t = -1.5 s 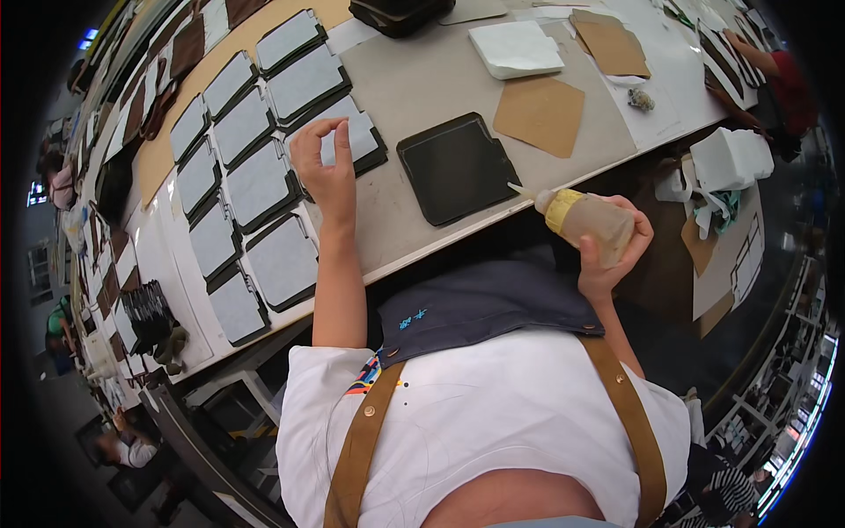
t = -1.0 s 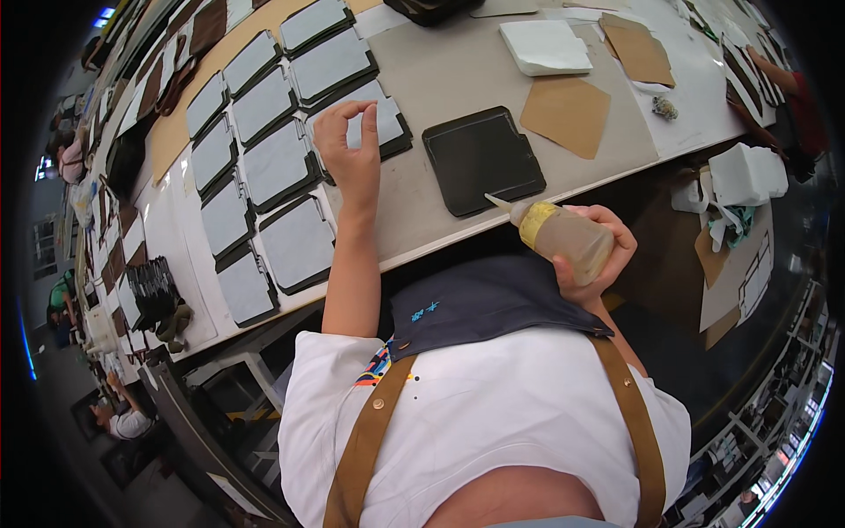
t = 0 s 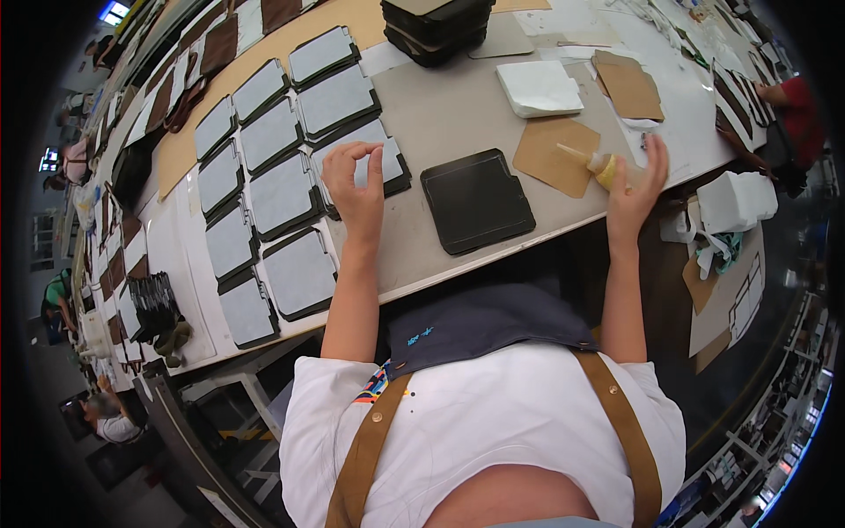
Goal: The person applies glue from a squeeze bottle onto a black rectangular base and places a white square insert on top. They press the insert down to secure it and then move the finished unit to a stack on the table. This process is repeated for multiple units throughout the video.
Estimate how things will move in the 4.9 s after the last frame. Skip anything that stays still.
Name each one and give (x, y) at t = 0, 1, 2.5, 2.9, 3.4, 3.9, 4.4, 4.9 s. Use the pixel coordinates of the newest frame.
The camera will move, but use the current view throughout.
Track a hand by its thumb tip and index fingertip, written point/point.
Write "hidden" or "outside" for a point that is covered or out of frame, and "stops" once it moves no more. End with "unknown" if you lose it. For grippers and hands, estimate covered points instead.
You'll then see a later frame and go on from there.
white square insert: (539, 86) (654, 58) (475, 198) stops
left hand: (381, 151)/(376, 152) (399, 154)/(400, 142) (453, 218)/(450, 193) (454, 219)/(446, 196) (453, 218)/(446, 195) (453, 219)/(444, 195) (448, 222)/(443, 198) (449, 226)/(437, 196)
right hand: (618, 156)/(647, 137) (664, 64)/(657, 60) (508, 188)/(518, 184) (504, 187)/(515, 184) (509, 187)/(512, 171) stops

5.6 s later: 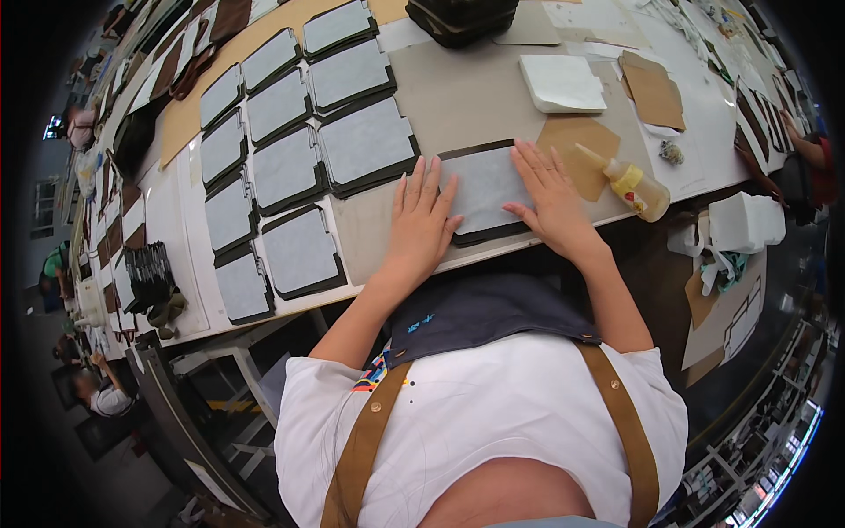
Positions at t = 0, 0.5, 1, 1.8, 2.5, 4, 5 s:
black rectangular base: (485, 191) (485, 191) (485, 191) (485, 191) (486, 192) (302, 172) (287, 170)
white square insert: (485, 190) (485, 190) (485, 190) (485, 190) (485, 190) (302, 170) (287, 169)
left hand: (459, 219)/(454, 175) (457, 280)/(467, 220) (458, 276)/(466, 225) (450, 255)/(452, 240) (446, 246)/(446, 238) (263, 172)/(266, 176) (369, 146)/(362, 152)
right hand: (507, 207)/(516, 149) (504, 277)/(503, 210) (520, 231)/(549, 166) (514, 236)/(520, 224) (514, 171)/(511, 153) (608, 142)/(611, 132) (657, 187)/(679, 157)

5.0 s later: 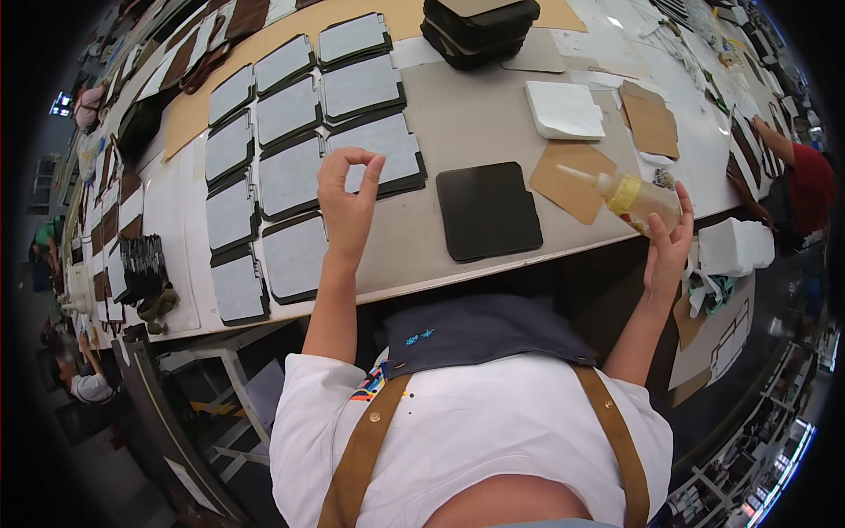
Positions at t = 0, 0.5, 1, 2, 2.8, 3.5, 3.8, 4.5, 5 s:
glue squeeze bottle with yellow band: (639, 202) (601, 198) (590, 200) (585, 203) (525, 209) (519, 164) (515, 164) (535, 207) (603, 148)
left hand: (377, 159)/(370, 165) (408, 167)/(400, 170) (408, 167)/(400, 170) unknown
right hand: (649, 213)/(671, 184) (603, 208)/(636, 182) (595, 210)/(627, 184) (585, 215)/(619, 187) (519, 225)/(552, 187) (534, 178)/(547, 124) (529, 178)/(538, 122) (566, 214)/(556, 151) (621, 150)/(622, 120)

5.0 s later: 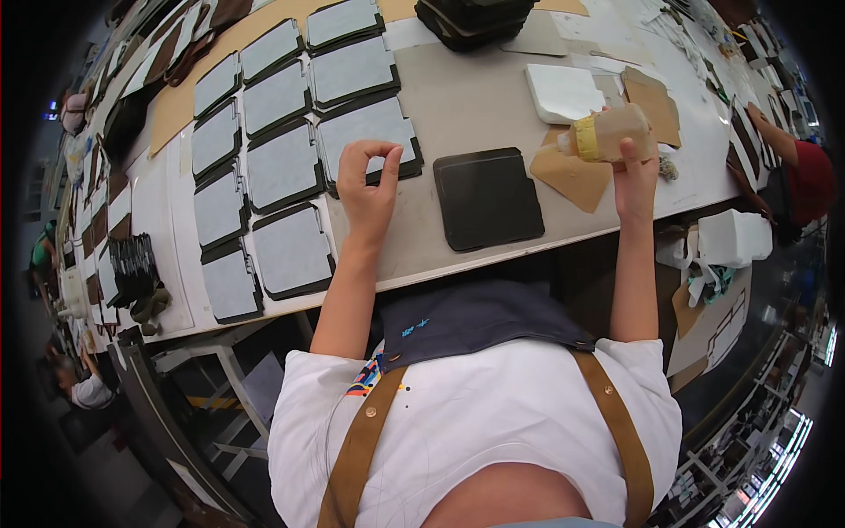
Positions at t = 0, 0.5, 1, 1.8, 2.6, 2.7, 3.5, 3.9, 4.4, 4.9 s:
glue squeeze bottle with yellow band: (609, 136) (600, 134) (608, 156) (616, 176) (619, 200) (629, 214) (605, 279) (578, 286) (538, 281) (633, 200)
right hand: (626, 138)/(626, 107) (605, 137)/(615, 103) (613, 163)/(621, 120) (619, 188)/(628, 136) (628, 209)/(629, 158) (646, 219)/(640, 181) (596, 285)/(638, 265) (557, 301)/(610, 270) (543, 307)/(585, 253) (647, 210)/(673, 208)

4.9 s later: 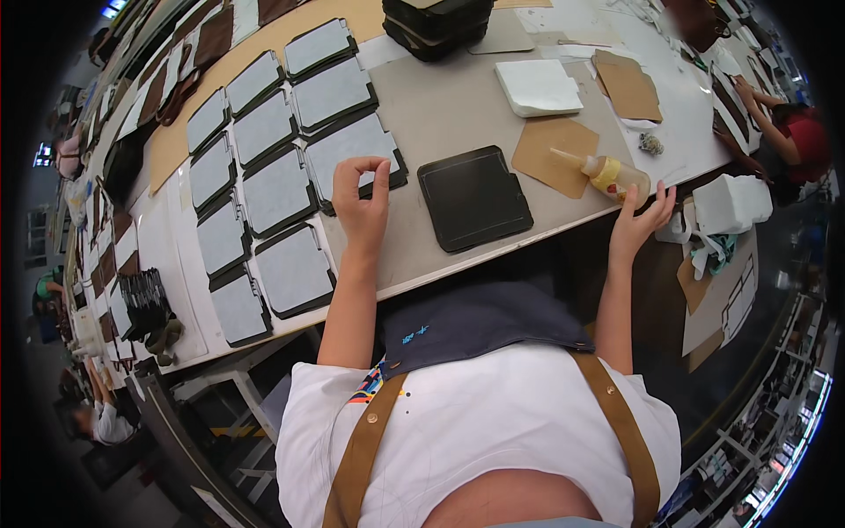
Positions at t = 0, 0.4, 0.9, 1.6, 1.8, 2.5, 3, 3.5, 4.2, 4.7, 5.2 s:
white square insert: (539, 84) (539, 84) (534, 83) (531, 85) (532, 83) (535, 83) (546, 86) (673, 46) (524, 165) (521, 180) (512, 178)
left hand: (384, 164)/(380, 167) (383, 164)/(379, 167) (385, 165)/(381, 169) (504, 138)/(502, 115) (522, 122)/(522, 90) (525, 101)/(516, 88) (518, 88)/(508, 94) (530, 68)/(511, 44) (503, 144)/(508, 142) (469, 137)/(494, 133) (464, 152)/(474, 153)
right hand: (636, 188)/(662, 182) (530, 111)/(530, 103) (538, 96)/(536, 92) (519, 97)/(531, 99) (530, 86)/(537, 93) (530, 88)/(542, 92) (561, 60)/(562, 69) (669, 62)/(671, 67) (545, 151)/(538, 144) (545, 164)/(541, 158) (545, 153)/(536, 152)

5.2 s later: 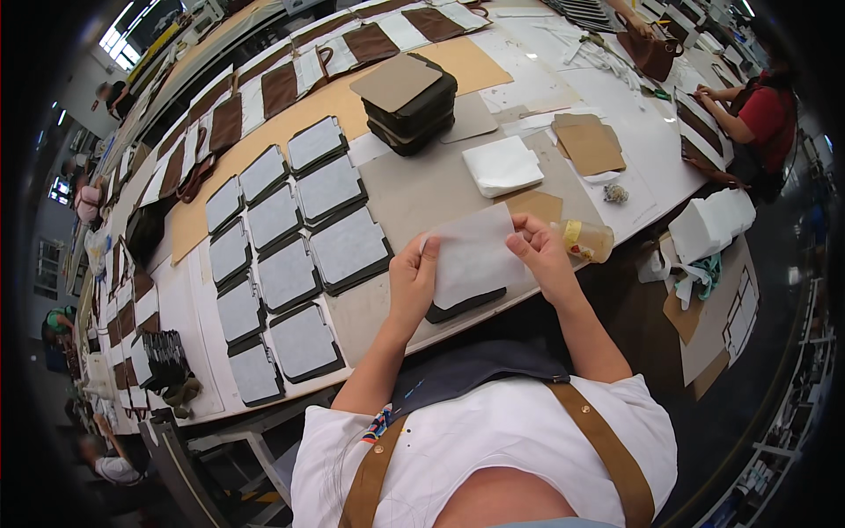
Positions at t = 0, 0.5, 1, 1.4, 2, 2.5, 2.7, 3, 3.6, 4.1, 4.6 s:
white square insert: (473, 255) (470, 258) (476, 262) (471, 271) (477, 277) (455, 273) stops
left hand: (436, 236)/(447, 235) (431, 241)/(446, 240) (446, 275)/(418, 229) (445, 287)/(449, 262) (450, 298)/(452, 274) (433, 293)/(428, 272) stops
right hand: (504, 228)/(499, 228) (498, 247)/(492, 241) (505, 248)/(500, 247) (500, 256)/(497, 255) (501, 253)/(498, 252) (477, 252)/(485, 249) (475, 251)/(484, 248) (475, 250)/(485, 246) (476, 253)/(476, 238) stops

